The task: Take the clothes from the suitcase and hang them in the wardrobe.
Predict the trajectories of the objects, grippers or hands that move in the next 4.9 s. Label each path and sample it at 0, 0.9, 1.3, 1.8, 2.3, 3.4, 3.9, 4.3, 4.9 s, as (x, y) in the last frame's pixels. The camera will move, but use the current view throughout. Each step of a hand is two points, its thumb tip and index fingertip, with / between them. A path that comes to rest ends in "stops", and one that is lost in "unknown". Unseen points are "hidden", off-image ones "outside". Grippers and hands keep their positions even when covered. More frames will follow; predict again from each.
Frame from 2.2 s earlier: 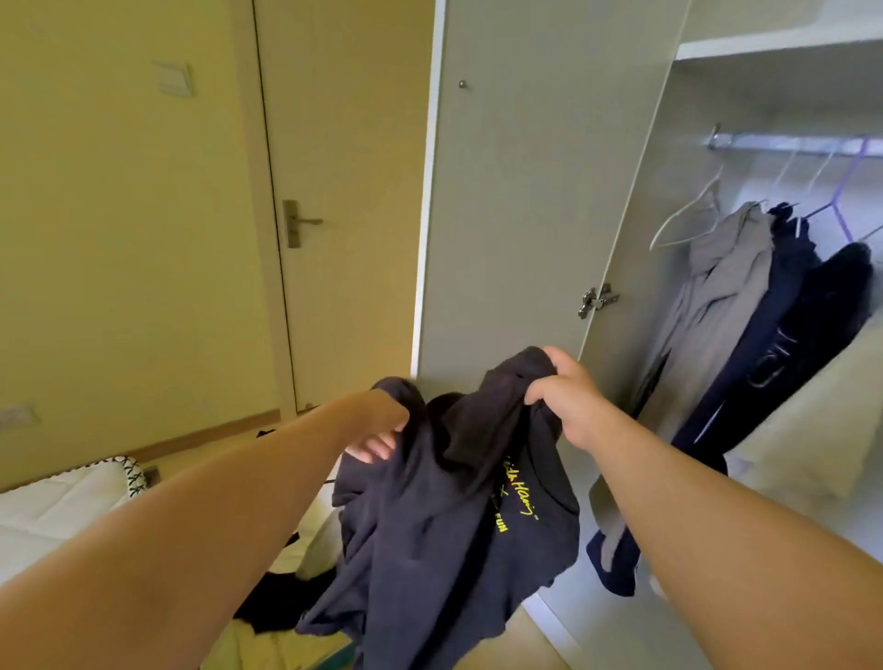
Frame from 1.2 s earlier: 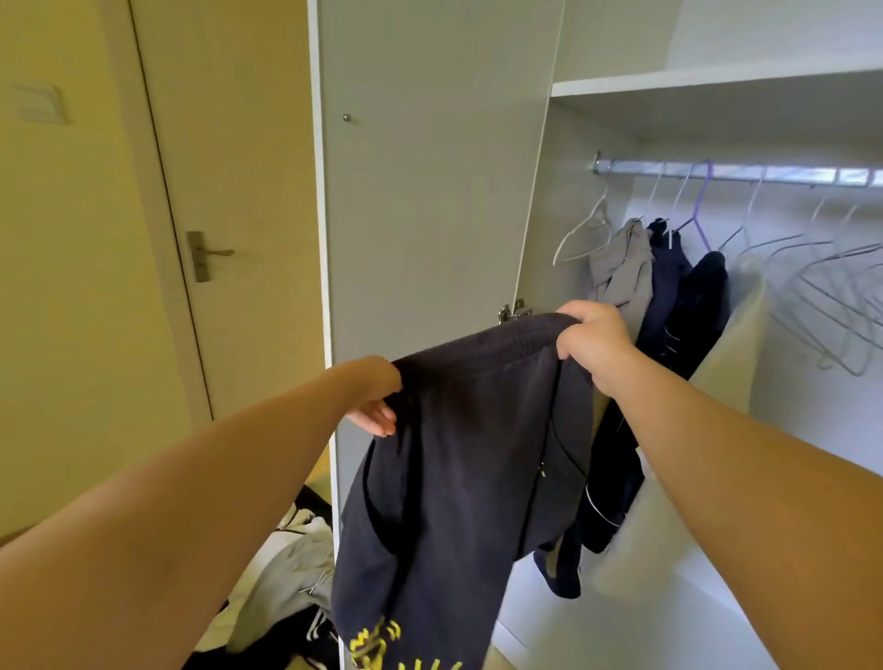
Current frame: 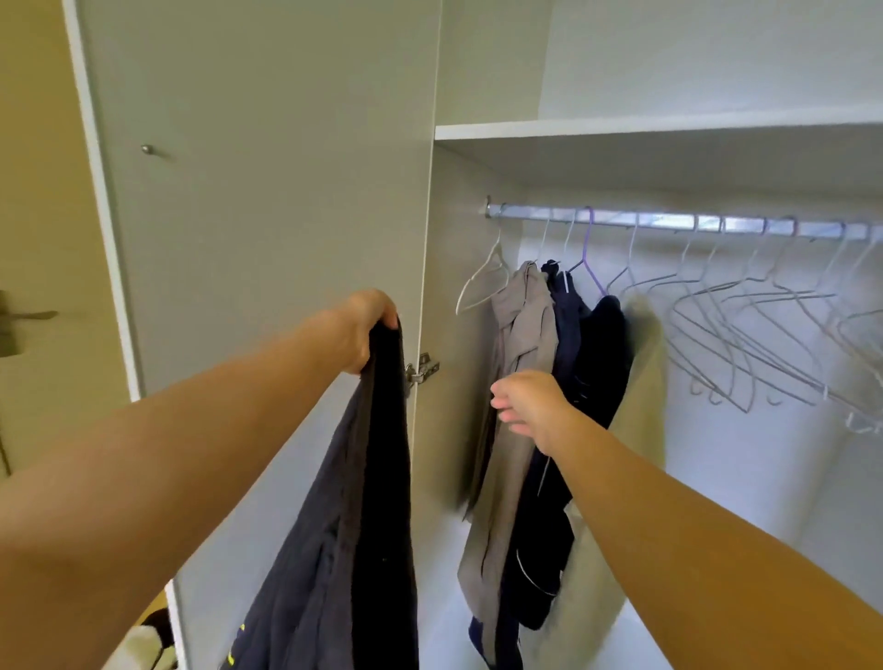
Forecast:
dark shorts with yellow print: (345, 532) (453, 373) (442, 391) (480, 495) (512, 563) (427, 532) (443, 528) (450, 567) (497, 519)
white plastic hanger: (486, 279) (484, 255) (509, 242) (537, 289) (573, 368) (667, 448) (634, 464) (619, 444) (671, 344)
left hand: (391, 334)/(393, 337) (462, 306)/(466, 304) (470, 306)/(475, 295) (504, 306)/(482, 287) (523, 319)/(523, 329) (464, 311)/(445, 302) (419, 298)/(405, 286) (556, 355)/(547, 340) (565, 322)/(553, 311)
right hand: (500, 390)/(490, 394) (467, 279)/(470, 282) (511, 259)/(513, 263) (639, 305)/(643, 348) (663, 386)/(685, 424) (668, 404)/(681, 462) (633, 418)/(663, 480) (629, 403)/(630, 456) (667, 361)/(677, 332)

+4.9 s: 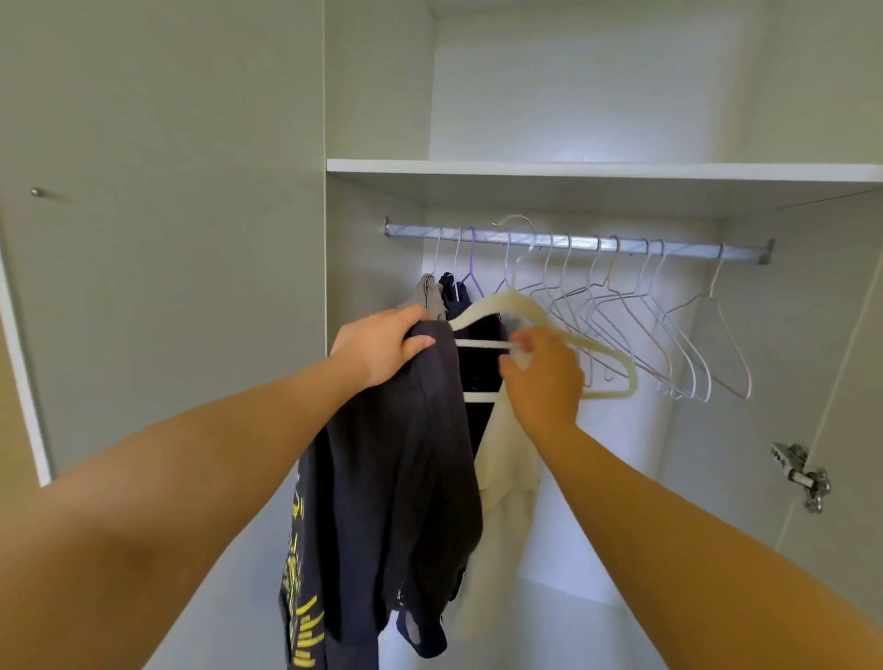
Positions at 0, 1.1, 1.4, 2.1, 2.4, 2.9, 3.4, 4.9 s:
dark shorts with yellow print: (386, 490) (307, 447) (321, 456) (333, 480) (354, 489) (369, 499) (370, 530) (389, 527)
white plastic hanger: (504, 338) (395, 171) (423, 204) (405, 222) (399, 302) (405, 317) (386, 367) (434, 344)
left hand: (431, 327)/(425, 319) (305, 211)/(293, 207) (337, 234)/(326, 229) (315, 243)/(302, 241) (309, 296)/(294, 285) (323, 321)/(307, 300) (330, 344)/(308, 336) (352, 330)/(350, 320)
right hand: (504, 352)/(512, 330) (454, 541)/(438, 505) (390, 487)/(406, 482) (489, 471)/(493, 453) (558, 409)/(564, 397) (571, 420)/(573, 413) (533, 377)/(526, 379) (485, 311)/(471, 328)

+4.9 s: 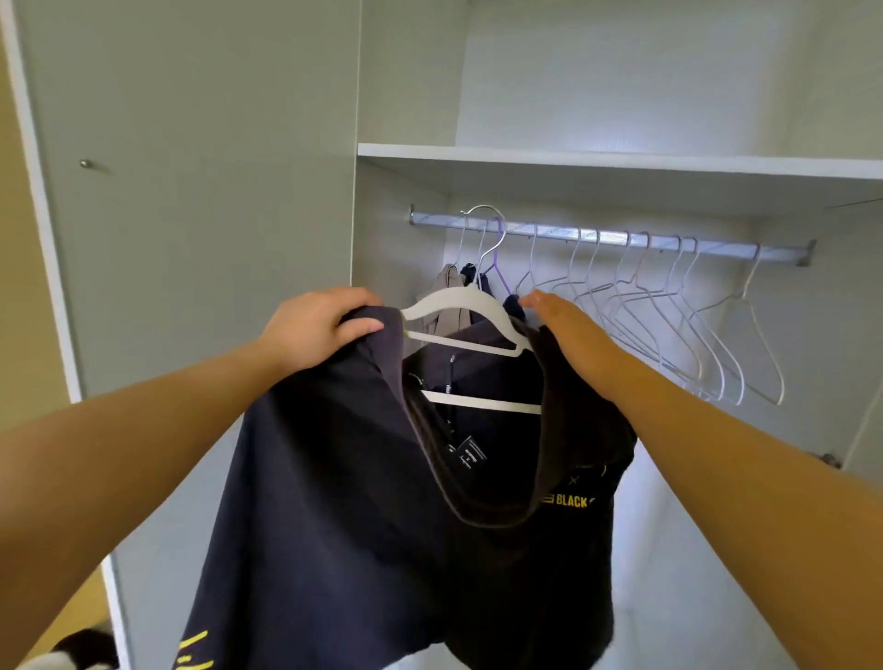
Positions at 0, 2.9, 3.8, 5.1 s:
dark shorts with yellow print: (414, 511) (413, 330) (390, 357) (386, 369)
white plastic hanger: (466, 332) (424, 247) (419, 252) hidden
left hand: (383, 314)/(380, 305) (425, 260)/(421, 267) (436, 296)/(440, 283) (252, 614)/(264, 614)
right hand: (518, 301)/(503, 318) (449, 279)/(449, 278) (452, 286)/(450, 281) (285, 622)/(287, 604)

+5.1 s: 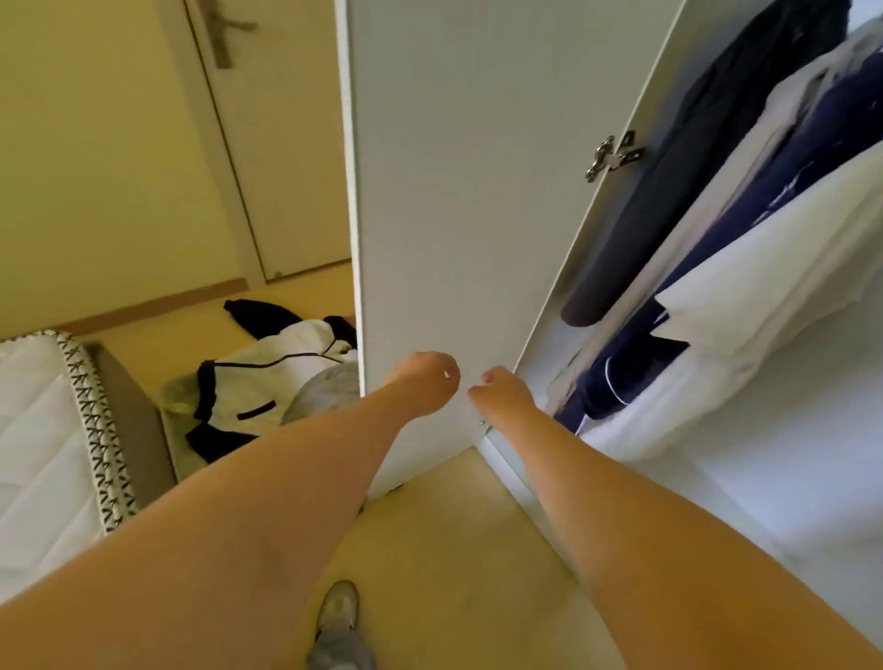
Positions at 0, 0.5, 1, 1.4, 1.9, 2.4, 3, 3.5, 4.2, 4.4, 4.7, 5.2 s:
light grey drawstring shorts: (328, 391) (328, 391) (328, 391) (328, 391) (328, 391) (343, 384) (305, 376) (251, 391) (247, 377) (246, 399) (282, 465) (442, 531)
left hand: (453, 370)/(460, 374) (266, 397)/(274, 411) (201, 372)/(215, 379) (246, 377)/(257, 382) (293, 409)/(298, 406) (295, 417)/(300, 419) (305, 394)/(305, 395) (242, 395)/(238, 388) (250, 299)/(252, 313) (269, 334)/(259, 320) (314, 397)/(298, 400) (470, 366)/(471, 377)
right hand: (478, 390)/(480, 376) (314, 426)/(308, 441) (253, 386)/(245, 392) (294, 390)/(294, 394) (340, 409)/(342, 408) (356, 412)/(359, 406) (291, 409)/(288, 400) (272, 371)/(281, 391) (257, 346)/(250, 342) (268, 365)/(265, 353) (313, 419)/(313, 428) (466, 474)/(472, 478)

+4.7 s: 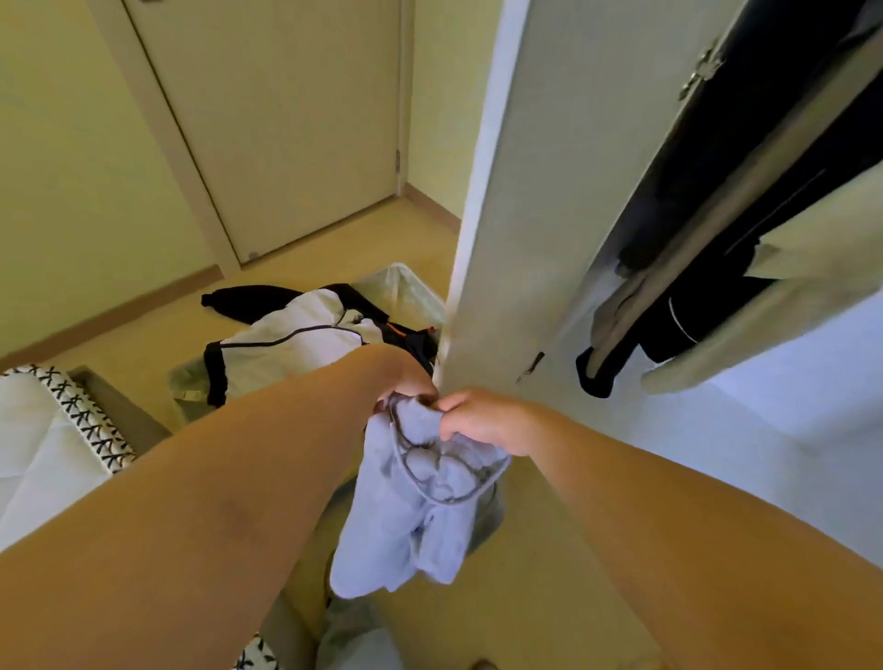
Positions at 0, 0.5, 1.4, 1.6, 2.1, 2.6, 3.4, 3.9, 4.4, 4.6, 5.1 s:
light grey drawstring shorts: (418, 490) (616, 518) (841, 360) (841, 385) (859, 394) outside outside outside (858, 381) (800, 356) (767, 293)
left hand: (432, 405)/(421, 414) (654, 347)/(640, 357) outside outside outside outside outside outside outside outside outside
right hand: (446, 433)/(447, 443) (681, 475)/(687, 477) outside/(882, 467) outside outside outside outside outside outside outside outside

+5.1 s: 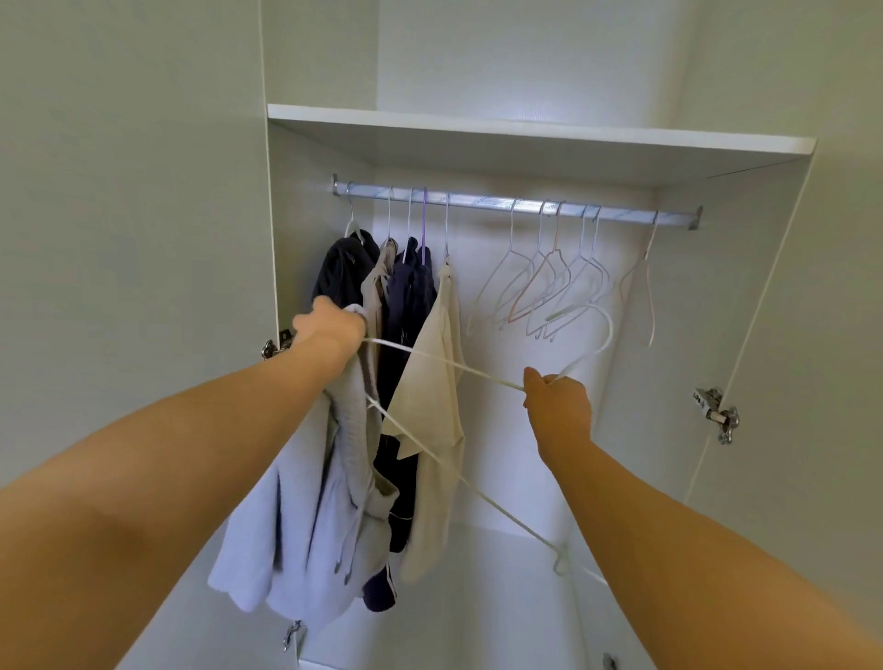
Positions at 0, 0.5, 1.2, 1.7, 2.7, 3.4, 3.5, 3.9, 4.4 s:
light grey drawstring shorts: (315, 497) (392, 497) (387, 469) (364, 479) (370, 515) (414, 528) (413, 528) (424, 536) (509, 531)
white wire hanger: (510, 421) (502, 403) (534, 341) (501, 327) (441, 373) (446, 387) (446, 386) (464, 377) (535, 390)
left hand: (347, 312)/(328, 311) (431, 344)/(410, 341) (439, 286)/(414, 302) (416, 276)/(396, 291) (352, 334)/(308, 339) (401, 349)/(356, 363) (407, 344)/(382, 359) (433, 334)/(420, 344) (461, 344)/(469, 347)
right hand: (532, 371)/(522, 399) (513, 328)/(502, 363) (441, 377)/(444, 378) (421, 455)/(420, 448) (537, 432)/(537, 426) (469, 359)/(481, 371) (471, 357)/(483, 372) (491, 355)/(507, 371) (552, 381)/(580, 392)

